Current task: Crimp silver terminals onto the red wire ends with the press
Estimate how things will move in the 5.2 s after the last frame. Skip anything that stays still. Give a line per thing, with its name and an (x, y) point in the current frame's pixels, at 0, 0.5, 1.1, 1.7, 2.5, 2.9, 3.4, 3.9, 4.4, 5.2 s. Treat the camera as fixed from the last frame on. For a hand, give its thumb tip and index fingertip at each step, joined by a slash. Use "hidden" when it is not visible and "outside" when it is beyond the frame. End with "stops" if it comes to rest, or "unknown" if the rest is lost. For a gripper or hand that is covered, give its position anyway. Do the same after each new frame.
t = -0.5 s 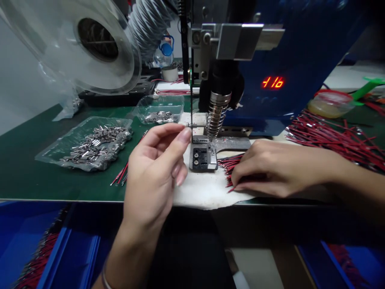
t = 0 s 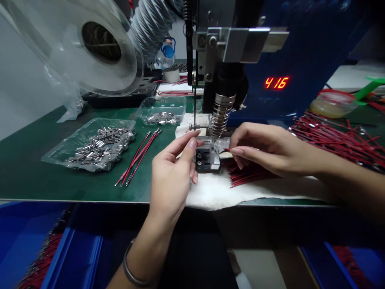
red wire lead: (227, 150) (220, 150) (220, 144) (221, 144) (220, 149) stops
small silver terminal: (199, 136) (205, 144) (203, 143) (208, 142) (211, 144) stops
left hand: (199, 140)/(199, 133) (207, 143)/(203, 145) (205, 143)/(202, 144) (211, 140)/(207, 143) (212, 144)/(210, 145) (212, 144)/(203, 145) (212, 144)/(204, 148) stops
right hand: (236, 155)/(234, 155) (225, 152)/(224, 150) (225, 147)/(225, 147) (227, 148)/(226, 147) (227, 150)/(226, 151) (228, 151)/(226, 151) (228, 151)/(226, 151) (226, 150)/(223, 149) (224, 148)/(223, 148) (223, 148)/(225, 150)

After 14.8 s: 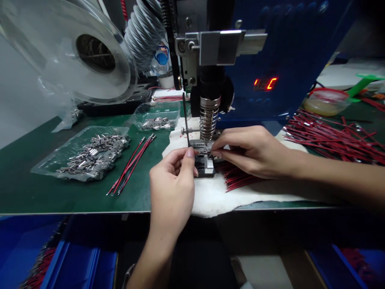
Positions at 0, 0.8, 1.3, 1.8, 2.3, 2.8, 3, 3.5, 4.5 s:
red wire lead: (213, 153) (213, 153) (213, 153) (213, 153) (213, 152) (231, 172) (215, 174) (132, 138) hidden
small silver terminal: hidden hidden hidden hidden hidden (217, 166) (187, 156) (137, 125) hidden
left hand: (196, 150)/(197, 155) (197, 151)/(198, 156) (196, 151)/(198, 155) (197, 151)/(198, 156) (194, 149)/(195, 155) (252, 190)/(261, 200) (223, 179)/(229, 182) (128, 146)/(123, 159) (106, 154)/(99, 153)
right hand: (217, 153)/(214, 155) (217, 154)/(213, 156) (217, 155)/(213, 155) (217, 155)/(213, 156) (221, 155)/(216, 156) (237, 179)/(241, 181) (239, 171)/(229, 174) (237, 167)/(237, 167) (228, 159)/(226, 157)

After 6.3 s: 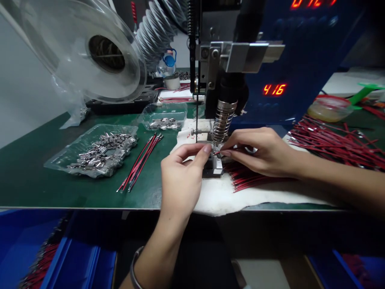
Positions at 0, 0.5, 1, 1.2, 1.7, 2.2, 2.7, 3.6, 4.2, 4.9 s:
left hand: (213, 146)/(210, 148) (215, 147)/(213, 149) (213, 146)/(209, 152) (211, 144)/(206, 151) (214, 145)/(207, 152) (215, 145)/(206, 151) (213, 146)/(205, 154) (214, 152)/(204, 160) (215, 151)/(206, 158) (216, 147)/(205, 153)

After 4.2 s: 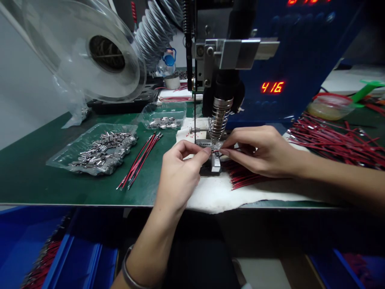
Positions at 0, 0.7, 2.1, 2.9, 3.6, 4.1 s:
left hand: (212, 149)/(203, 156) (213, 145)/(202, 151) (211, 147)/(200, 152) (197, 164)/(188, 166) (208, 147)/(205, 146) (210, 143)/(204, 147)

